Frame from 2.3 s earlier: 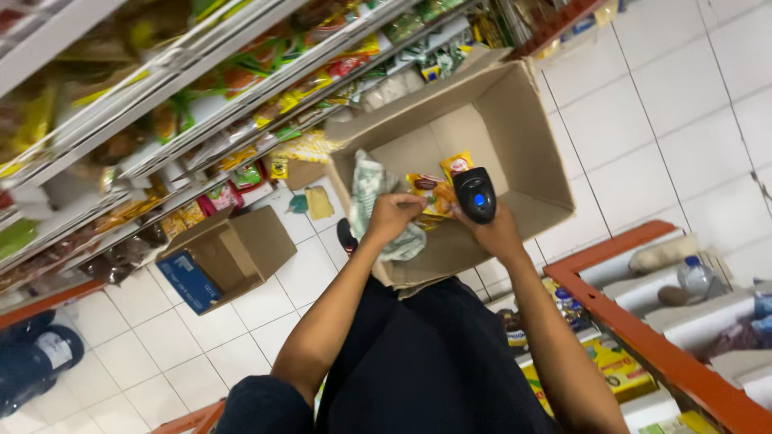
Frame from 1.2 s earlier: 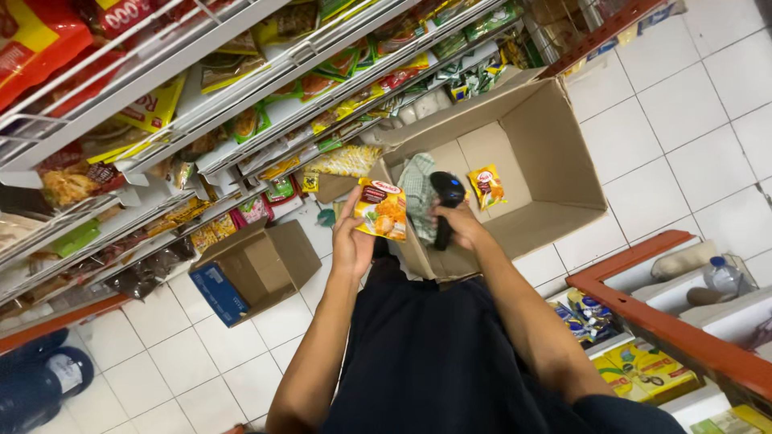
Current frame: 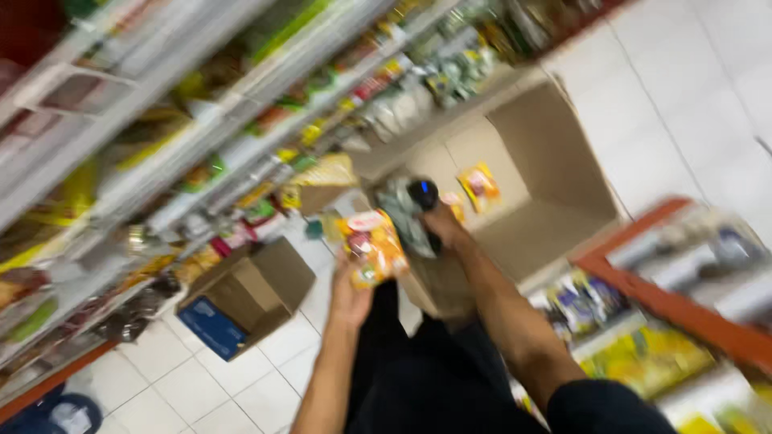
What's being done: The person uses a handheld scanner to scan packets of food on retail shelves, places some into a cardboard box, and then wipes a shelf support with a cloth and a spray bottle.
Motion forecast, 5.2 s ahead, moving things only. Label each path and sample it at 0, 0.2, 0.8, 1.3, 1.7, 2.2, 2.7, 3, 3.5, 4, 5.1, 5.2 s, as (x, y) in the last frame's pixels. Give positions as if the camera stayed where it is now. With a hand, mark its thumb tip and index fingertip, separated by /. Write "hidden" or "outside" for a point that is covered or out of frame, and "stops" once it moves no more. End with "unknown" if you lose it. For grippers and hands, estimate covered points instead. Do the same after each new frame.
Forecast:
black handheld barcode scanner: (423, 203) (457, 194) (359, 307) (329, 319) (379, 292) (334, 309) (356, 272) (356, 267) (370, 265) (352, 301) (316, 353) (306, 362)
yellow Sasa seasoning packet: (373, 247) (363, 249) (322, 254) (297, 265) (273, 330) (296, 307) (312, 299) (315, 297) (308, 303) (316, 302) (259, 278) (259, 277)
white and green checkered cloth: (404, 215) (413, 218) outside outside outside outside outside (202, 432) outside stops
left hand: (365, 258)/(353, 230) (355, 256)/(349, 228) (342, 284)/(351, 271) (304, 309)/(320, 293) (247, 302)/(269, 303) (297, 286)/(320, 274) (300, 287)/(322, 274) (307, 283)/(326, 271) (293, 294)/(294, 280) (306, 307)/(289, 276) (277, 325)/(250, 273) (280, 321)/(250, 272)
right hand: (409, 213)/(416, 214) (439, 218)/(452, 197) (358, 324)/(367, 294) (325, 336)/(327, 315) (351, 313)/(359, 283) (327, 338)/(332, 315) (369, 289)/(368, 271) (373, 287)/(369, 266) (353, 288)/(366, 271) (316, 317)/(328, 298) (299, 368)/(308, 351) (291, 379)/(301, 367)

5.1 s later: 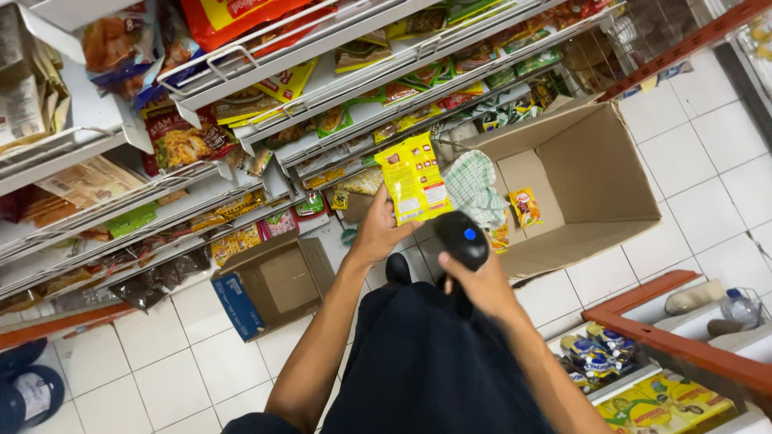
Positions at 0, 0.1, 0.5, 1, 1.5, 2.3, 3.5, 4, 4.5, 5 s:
black handheld barcode scanner: (460, 246) (452, 251) (440, 255) (476, 216) (489, 197) (557, 119) outside (598, 28) (616, 224) (578, 232)
yellow Sasa seasoning packet: (414, 180) (414, 179) (420, 180) (438, 201) (443, 207) (445, 50) outside outside hidden hidden
left hand: (419, 224)/(405, 175) (421, 222)/(405, 175) (425, 222)/(406, 174) (434, 249)/(432, 198) (423, 225)/(429, 201) (407, 118)/(374, 81) outside (530, 56)/(534, 29) (543, 210)/(545, 203) (505, 237)/(496, 240)
right hand: (442, 257)/(448, 248) (435, 264)/(441, 259) (422, 276)/(432, 282) (435, 234)/(450, 215) (466, 227)/(466, 191) (495, 140)/(513, 110) outside (536, 46)/outside (590, 226)/(607, 224) (586, 245)/(587, 219)

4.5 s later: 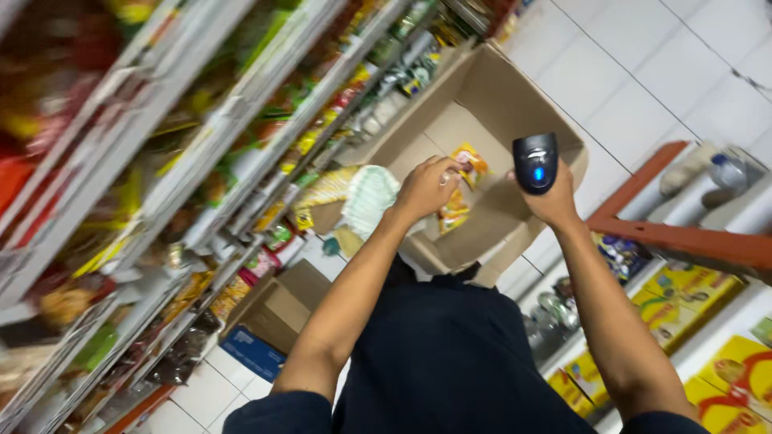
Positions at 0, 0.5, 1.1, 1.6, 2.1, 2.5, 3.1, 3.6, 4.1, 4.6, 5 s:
black handheld barcode scanner: (536, 164) (509, 181) (472, 174) (450, 170) (434, 152) stops
white and green checkered cloth: (369, 201) (369, 201) (369, 201) (392, 188) (379, 178) (377, 213) stops
teal spray bottle: (330, 246) (330, 246) (330, 246) (330, 246) (330, 246) (330, 246) (338, 247) (326, 260) (306, 294) (356, 336) (398, 310)
yellow cleaning cloth: (347, 241) (347, 241) (347, 241) (347, 241) (347, 241) (347, 241) (353, 246) (338, 246) (339, 251) (355, 289) (435, 293)
left hand: (457, 179)/(458, 170) (461, 194)/(454, 199) (458, 194)/(452, 193) (409, 189)/(386, 170) (393, 214)/(364, 192) (335, 294)/(324, 285) (339, 259)/(331, 245) (323, 266)/(319, 261) (289, 311)/(284, 305) (348, 347)/(349, 334) (392, 312)/(394, 304)
right hand: (511, 176)/(528, 165) (525, 185)/(518, 158) (499, 171)/(487, 162) (464, 174)/(457, 161) (396, 184)/(395, 178) (344, 271)/(344, 261) (338, 249)/(333, 235) (337, 249)/(335, 244) (348, 254)/(353, 255) (376, 317)/(366, 321) (452, 316)/(453, 294)

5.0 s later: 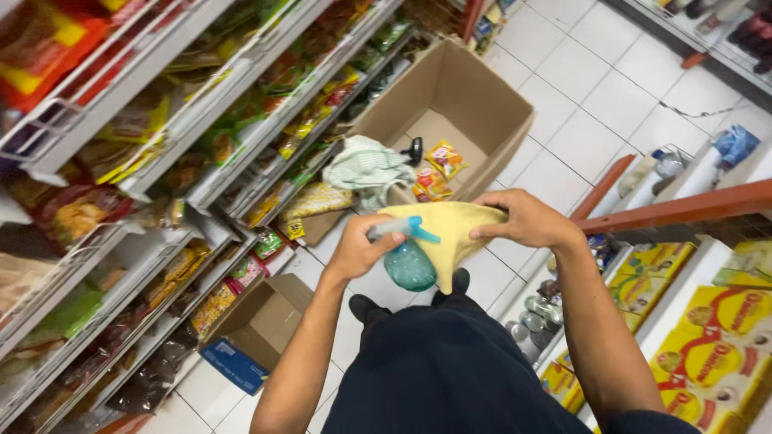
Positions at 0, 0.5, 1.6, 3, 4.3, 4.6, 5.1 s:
teal spray bottle: (409, 256) (523, 188) (597, 106) outside outside outside outside
yellow cleaning cloth: (448, 234) (537, 148) (622, 71) outside outside outside outside
left hand: (405, 236)/(406, 234) (554, 180)/(551, 156) (595, 14)/(605, 32) outside outside outside outside
right hand: (472, 236)/(469, 216) (594, 149)/(620, 150) outside outside outside outside outside

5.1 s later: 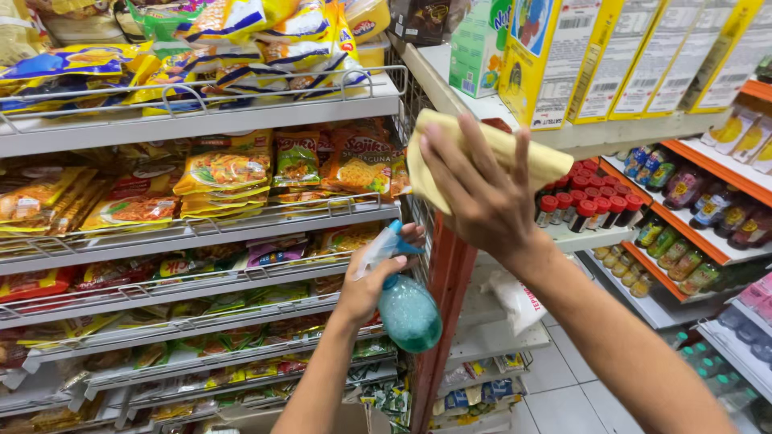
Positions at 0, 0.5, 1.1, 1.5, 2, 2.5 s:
teal spray bottle: (407, 301) (404, 306) (416, 311) (424, 312) (415, 307) (409, 315)
yellow cleaning cloth: (476, 163) (475, 234) (478, 237) (527, 239) (482, 195) (457, 226)
left hand: (401, 261)/(410, 228) (401, 269)/(410, 242) (425, 265)/(431, 256) (453, 244)/(440, 257) (415, 241)/(427, 236) (400, 259)/(414, 244)
right hand: (440, 188)/(433, 157) (448, 258)/(427, 240) (445, 249)/(451, 219) (531, 244)/(547, 205) (447, 218)/(483, 179) (433, 243)/(465, 202)

